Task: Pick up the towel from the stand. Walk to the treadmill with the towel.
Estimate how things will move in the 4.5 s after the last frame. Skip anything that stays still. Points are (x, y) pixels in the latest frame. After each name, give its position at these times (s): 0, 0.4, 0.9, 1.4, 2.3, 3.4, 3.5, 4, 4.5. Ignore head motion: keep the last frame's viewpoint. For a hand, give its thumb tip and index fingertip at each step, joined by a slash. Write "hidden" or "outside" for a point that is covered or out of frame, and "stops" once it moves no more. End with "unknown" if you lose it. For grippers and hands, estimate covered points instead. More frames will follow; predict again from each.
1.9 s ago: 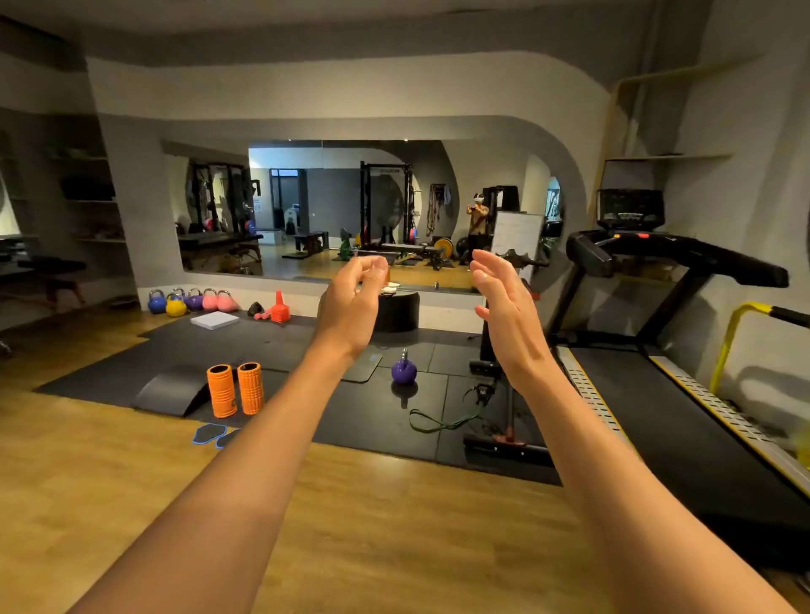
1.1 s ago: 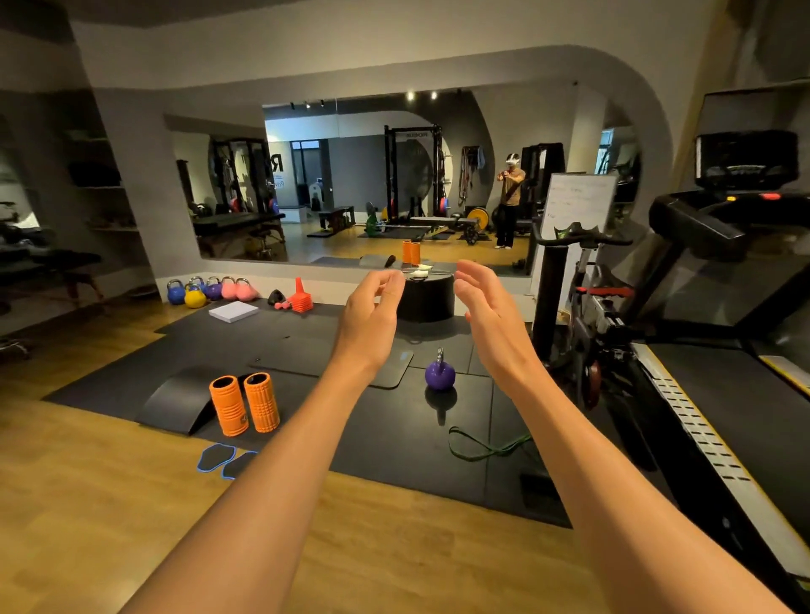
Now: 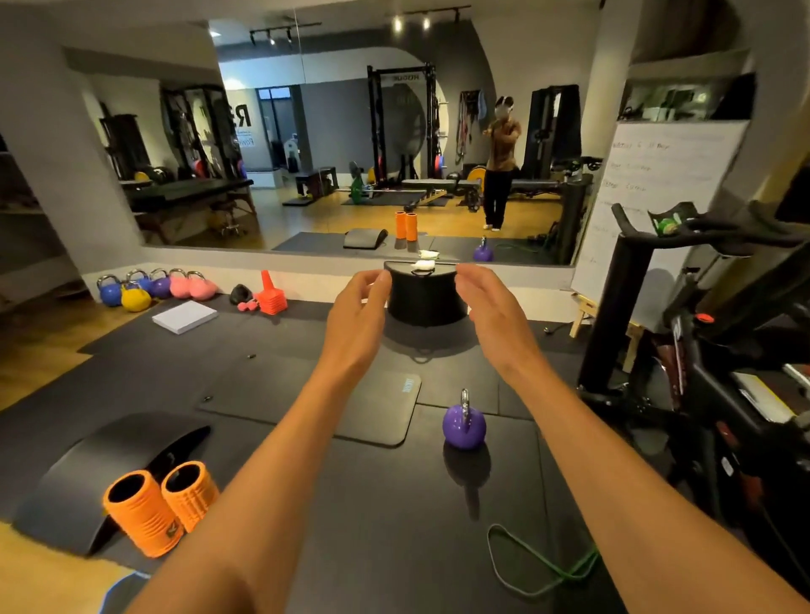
small white towel: (424, 265) (424, 265) (424, 265) (424, 265) (424, 265) (429, 247) (434, 233) (458, 183) (468, 180)
left hand: (385, 270)/(389, 268) (371, 225)/(376, 228) (389, 210)/(392, 213) (393, 200)/(396, 205) (408, 225)/(411, 230) (424, 245)/(425, 246) (430, 229)/(430, 233) (452, 182)/(458, 183) (469, 169)/(474, 173)
right hand: (460, 278)/(454, 261) (419, 233)/(419, 227) (419, 210)/(418, 208) (413, 204)/(413, 203) (426, 229)/(426, 231) (428, 251)/(431, 252) (432, 235)/(436, 238) (456, 181)/(463, 183) (464, 180)/(473, 180)

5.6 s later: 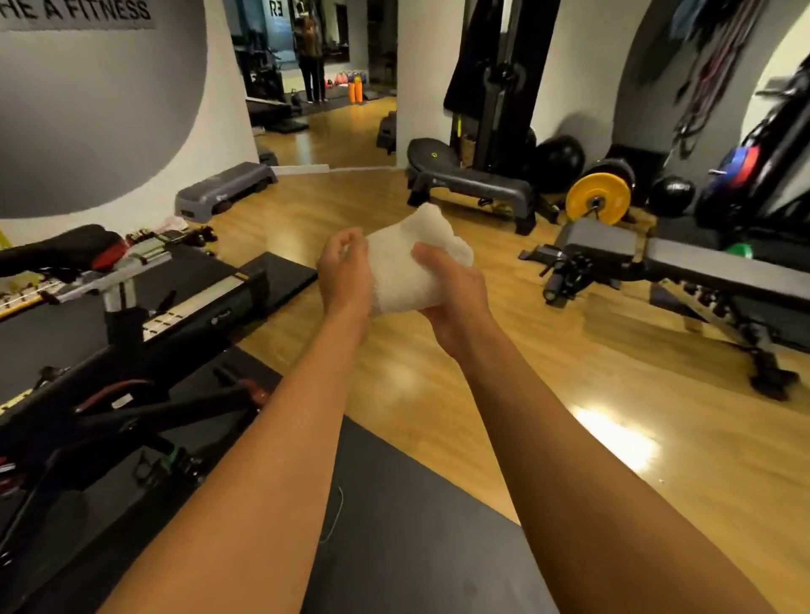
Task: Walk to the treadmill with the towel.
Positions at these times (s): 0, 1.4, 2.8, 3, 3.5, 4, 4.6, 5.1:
small white towel: (408, 262) (412, 108) (259, 97) (232, 98) (157, 112) (82, 119) outside outside
left hand: (361, 232)/(367, 230) (395, 100)/(398, 106) (249, 93)/(250, 97) (219, 92)/(220, 101) (145, 110)/(146, 113) (73, 123)/(77, 128) outside outside
right hand: (412, 251)/(433, 243) (414, 104)/(419, 105) (256, 94)/(252, 91) (229, 94)/(227, 92) (157, 107)/(153, 111) (82, 114)/(77, 115) outside outside

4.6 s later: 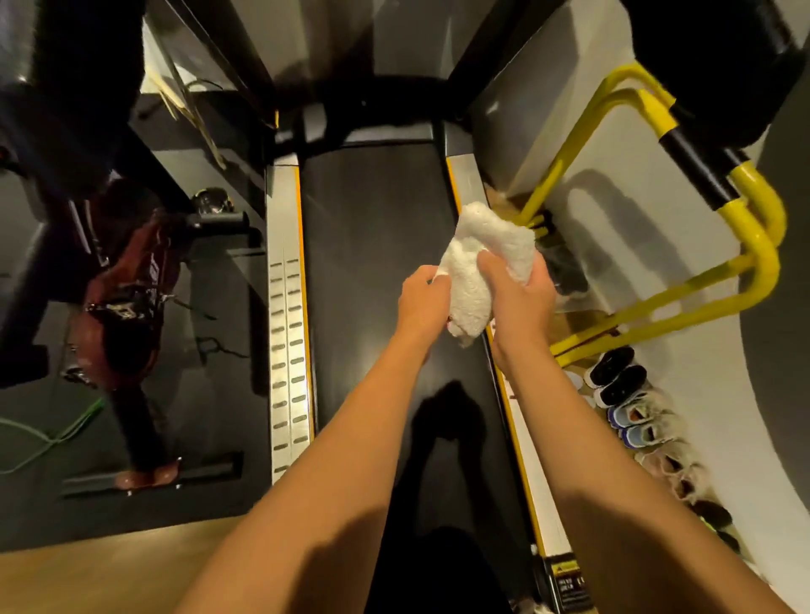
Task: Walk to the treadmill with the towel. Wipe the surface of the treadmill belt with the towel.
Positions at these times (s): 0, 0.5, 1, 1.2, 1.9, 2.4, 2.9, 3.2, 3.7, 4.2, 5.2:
small white towel: (478, 263) (473, 67) (391, 66) (372, 109) (378, 153) (341, 152) (321, 157) (319, 152) (316, 165) (310, 170) (350, 157)
left hand: (448, 279)/(458, 283) (443, 85)/(448, 83) (380, 68)/(390, 77) (360, 109)/(366, 115) (344, 168)/(344, 172) (305, 176)/(303, 171) (300, 178)/(297, 172) stops
right hand: (482, 254)/(502, 241) (466, 67)/(479, 51) (380, 67)/(385, 62) (363, 111)/(370, 105) (377, 156)/(378, 151) (346, 154)/(339, 151) (328, 158)/(320, 154) (328, 153)/(314, 150) (322, 167)/(313, 166) (311, 175)/(310, 173) (358, 161)/(347, 165)

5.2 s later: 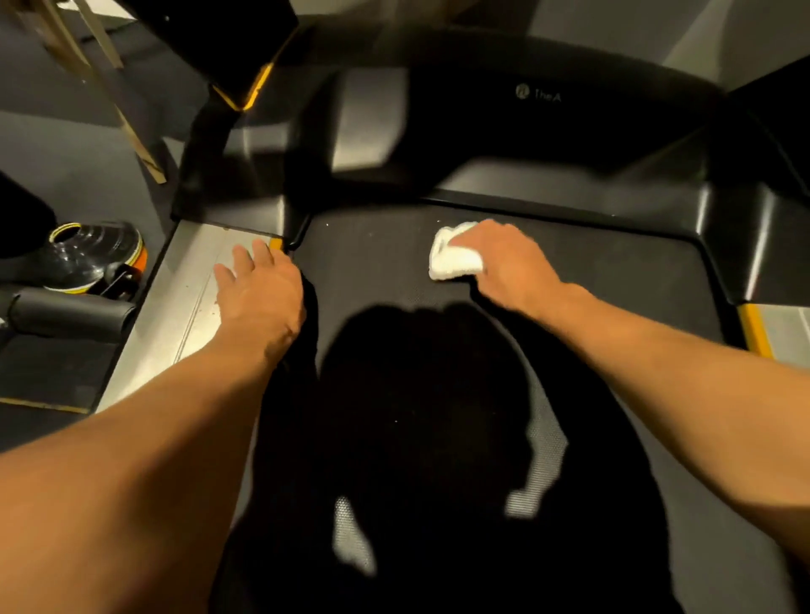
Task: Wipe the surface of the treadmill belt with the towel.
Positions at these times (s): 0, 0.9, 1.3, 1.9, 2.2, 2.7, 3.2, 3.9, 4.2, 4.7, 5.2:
small white towel: (454, 254) (504, 255) (559, 245) (580, 266) (597, 267) (606, 310) (641, 274) (609, 287) (591, 305) (523, 295) (506, 254)
left hand: (273, 296)/(268, 249) (407, 324)/(401, 278) (473, 330)/(457, 266) (494, 331)/(452, 262) (498, 326)/(497, 266) (545, 333)/(543, 280) (543, 333)/(543, 279) (541, 335)/(543, 281) (518, 333)/(526, 264) (400, 360)/(415, 280) (379, 357)/(395, 279)
right hand: (475, 277)/(436, 277) (506, 271)/(486, 275) (568, 263)/(554, 247) (568, 272)/(573, 281) (601, 275)/(587, 269) (621, 308)/(616, 319) (660, 282)/(636, 273) (627, 303)/(610, 274) (609, 317)/(584, 299) (547, 302)/(523, 281) (536, 273)/(526, 240)

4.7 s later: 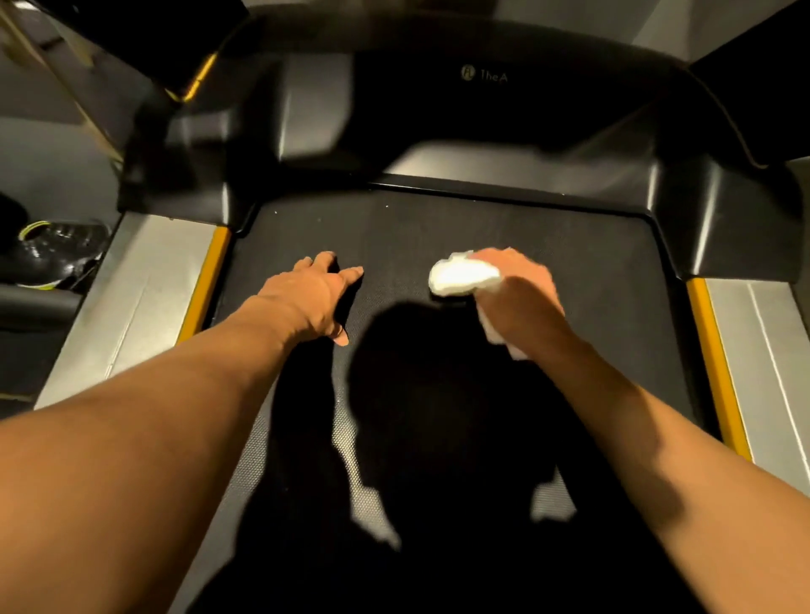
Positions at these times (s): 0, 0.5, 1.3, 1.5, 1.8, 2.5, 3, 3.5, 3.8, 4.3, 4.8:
small white towel: (463, 276) (449, 236) (342, 238) (311, 303) (303, 257) (232, 334) (241, 304) (297, 287) (343, 267) (366, 309) (350, 395)
left hand: (343, 343)/(360, 264) (322, 341)/(341, 265) (257, 346)/(290, 269) (256, 339)/(278, 276) (208, 308)/(215, 275) (183, 313)/(205, 264) (189, 312)/(208, 268) (224, 325)/(205, 281) (216, 332)/(207, 274) (274, 334)/(308, 281) (289, 322)/(305, 292)
right hand: (486, 281)/(464, 262) (477, 254)/(469, 221) (369, 255)/(349, 227) (320, 317)/(304, 314) (330, 268)/(306, 250) (242, 363)/(224, 341) (258, 306)/(238, 293) (313, 315)/(296, 287) (347, 282)/(323, 255) (369, 334)/(365, 314) (353, 384)/(340, 380)

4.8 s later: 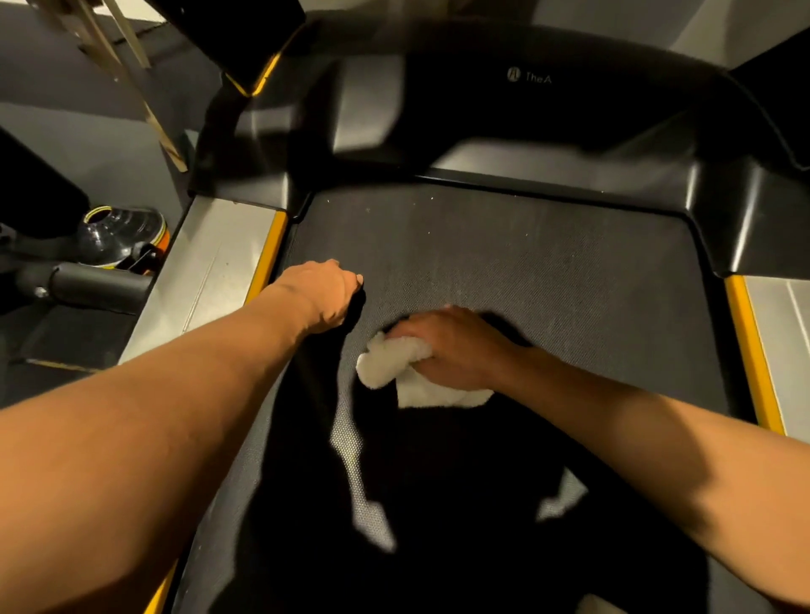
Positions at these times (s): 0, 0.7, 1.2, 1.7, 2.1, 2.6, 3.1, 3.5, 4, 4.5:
small white towel: (402, 367) (480, 321) (502, 282) (548, 282) (584, 293) (572, 342) (650, 313) (689, 323) (693, 350) (530, 365)
left hand: (343, 301)/(355, 275) (390, 303)/(405, 272) (410, 304)/(420, 283) (426, 311)/(435, 284) (457, 309)/(451, 299) (448, 314)/(453, 295) (449, 321)/(453, 293) (448, 318)/(454, 294) (450, 312)/(453, 298) (435, 315)/(445, 296)
right hand: (407, 356)/(393, 354) (485, 329)/(480, 332) (506, 303)/(493, 293) (537, 288)/(543, 300) (583, 308)/(592, 313) (577, 351)/(571, 343) (669, 310)/(656, 290) (712, 322)/(698, 300) (694, 353)/(699, 330) (538, 362)/(521, 339)

